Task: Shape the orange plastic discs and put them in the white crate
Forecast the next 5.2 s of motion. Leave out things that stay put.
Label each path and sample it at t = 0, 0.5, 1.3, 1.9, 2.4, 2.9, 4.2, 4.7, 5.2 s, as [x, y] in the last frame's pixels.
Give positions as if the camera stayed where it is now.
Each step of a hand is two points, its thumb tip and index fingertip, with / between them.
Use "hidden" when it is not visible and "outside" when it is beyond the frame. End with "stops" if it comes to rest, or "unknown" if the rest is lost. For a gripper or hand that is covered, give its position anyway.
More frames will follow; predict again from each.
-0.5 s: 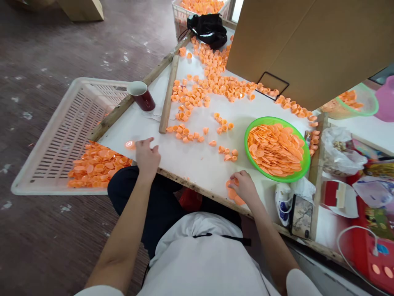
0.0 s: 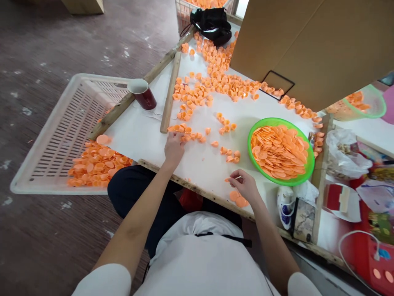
orange plastic disc: [229, 179] [220, 179] [208, 172] [209, 173] [209, 172] [208, 173] [138, 145] stops
orange plastic disc: hidden hidden hidden hidden hidden hidden [238, 179] [222, 180] [226, 180]
small orange plastic cup: hidden hidden hidden hidden hidden hidden [190, 137] [206, 161] [211, 162]
left hand: [183, 142]/[184, 135] [209, 170]/[207, 176] [206, 169]/[204, 172] [206, 172]/[205, 172] [205, 172]/[205, 172] [208, 170]/[206, 171] [190, 141]/[189, 137] [200, 171]/[206, 171] [212, 165]/[213, 160]
right hand: [230, 178]/[232, 180] [222, 178]/[223, 174] [209, 169]/[211, 170] [206, 171]/[209, 171] [207, 176]/[211, 173] [211, 169]/[211, 170] [238, 179]/[242, 180] [224, 178]/[227, 175] [228, 179]/[229, 177]

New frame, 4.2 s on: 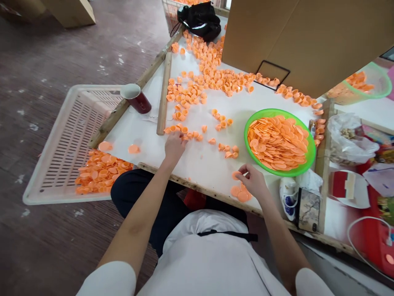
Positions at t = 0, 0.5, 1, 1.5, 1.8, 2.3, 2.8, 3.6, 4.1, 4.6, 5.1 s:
orange plastic disc: [236, 174] [219, 176] [223, 176] [221, 174] [210, 164] [208, 170] [208, 169] [208, 177] stops
small orange plastic cup: [185, 136] [202, 160] [208, 159] [209, 170] [208, 170] [208, 174] [208, 173] hidden hidden hidden hidden
left hand: [185, 141]/[183, 136] [197, 169]/[203, 169] [209, 162]/[209, 158] [207, 164]/[207, 163] [209, 160]/[209, 166] [209, 170]/[207, 171] [208, 171]/[207, 170] [210, 172]/[206, 174] [213, 175]/[208, 175] [211, 174]/[207, 175] [205, 171]/[204, 173]
right hand: [236, 174]/[240, 174] [221, 174]/[224, 171] [225, 175]/[227, 172] [223, 169]/[224, 169] [213, 167]/[216, 165] [208, 167]/[210, 168] [206, 168]/[211, 168] [206, 172]/[210, 173] [211, 180]/[211, 175] [209, 180]/[210, 175] [211, 179]/[214, 171]

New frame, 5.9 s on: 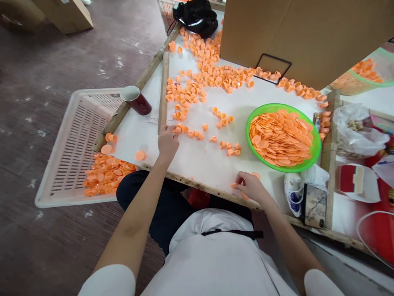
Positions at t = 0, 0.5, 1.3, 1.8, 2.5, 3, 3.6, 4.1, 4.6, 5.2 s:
orange plastic disc: [235, 186] [230, 178] [214, 169] [212, 168] [212, 171] [208, 168] [115, 152] stops
orange plastic disc: hidden hidden hidden hidden hidden hidden [247, 181] [241, 177] [221, 171] [215, 168]
small orange plastic cup: [177, 131] [184, 150] [209, 170] [212, 171] [211, 173] hidden hidden hidden hidden hidden
small orange plastic cup: hidden hidden hidden hidden hidden hidden [174, 130] [191, 154] [215, 174] [215, 173]
left hand: [177, 135]/[177, 128] [186, 149]/[184, 143] [210, 166]/[210, 167] [213, 170]/[209, 169] [213, 167]/[210, 168] [207, 166]/[204, 167] [171, 141]/[171, 133] [192, 155]/[188, 157] [214, 177]/[211, 174] [216, 169]/[213, 169]
right hand: [236, 185]/[238, 185] [230, 179]/[234, 177] [215, 168]/[218, 169] [211, 170]/[217, 168] [211, 170]/[216, 169] [215, 172]/[220, 167] [249, 184]/[248, 179] [242, 176]/[242, 176] [222, 168]/[224, 168] [218, 170]/[220, 168]

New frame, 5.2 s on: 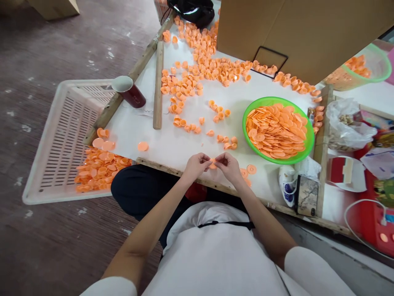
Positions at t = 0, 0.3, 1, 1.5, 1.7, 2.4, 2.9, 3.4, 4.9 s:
orange plastic disc: [212, 161] [212, 162] [213, 161] [205, 161] [162, 150] [146, 146] stops
orange plastic disc: hidden hidden hidden [254, 169] [252, 169] [247, 168] [225, 164] [205, 158] [207, 154]
small orange plastic cup: hidden hidden hidden hidden hidden [172, 132] [206, 161] [206, 162] hidden
left hand: [213, 162]/[210, 162] [213, 164]/[210, 165] [212, 166]/[210, 165] [196, 161]/[194, 160] [160, 149]/[157, 143] [174, 134]/[172, 127] [205, 162]/[209, 154] [206, 159]/[205, 159] [207, 156]/[205, 158]
right hand: [215, 163]/[217, 161] [214, 165]/[216, 162] [211, 169]/[215, 164] [220, 169]/[223, 163] [241, 171]/[243, 168] [249, 170]/[245, 167] [226, 162]/[225, 159] [206, 158]/[210, 158] [204, 162]/[209, 156]

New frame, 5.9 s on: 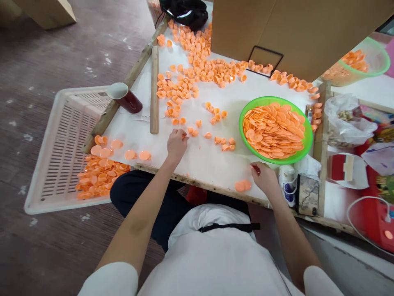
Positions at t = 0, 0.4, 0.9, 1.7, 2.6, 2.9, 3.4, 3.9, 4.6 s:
orange plastic disc: [254, 168] [218, 168] [203, 168] [203, 169] [166, 157] [152, 153] stops
orange plastic disc: hidden hidden hidden hidden [240, 185] [236, 184] [224, 167] [205, 162] [205, 160]
small orange plastic cup: [185, 137] [202, 168] [201, 172] hidden hidden hidden hidden hidden hidden
small orange plastic cup: hidden hidden hidden hidden [194, 133] [194, 133] [206, 162] stops
left hand: [186, 138]/[186, 134] [204, 171]/[207, 166] [201, 167]/[199, 169] [199, 167]/[198, 169] unknown
right hand: [252, 169]/[250, 166] [222, 167]/[223, 168] [202, 167]/[206, 168] [201, 170]/[204, 166] [243, 184]/[242, 179] [236, 183]/[239, 182] [227, 167]/[230, 166] [206, 162]/[210, 163] [204, 160]/[210, 160]

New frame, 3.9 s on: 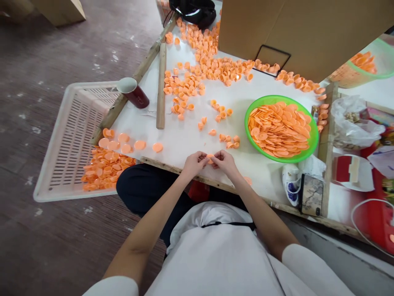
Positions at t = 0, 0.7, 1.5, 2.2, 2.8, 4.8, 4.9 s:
right hand: [211, 158]/[215, 159] [208, 155]/[214, 156] [207, 155]/[213, 154] [208, 160]/[213, 155] [211, 153]/[213, 155] [251, 177]/[254, 172] [249, 179]/[251, 175]

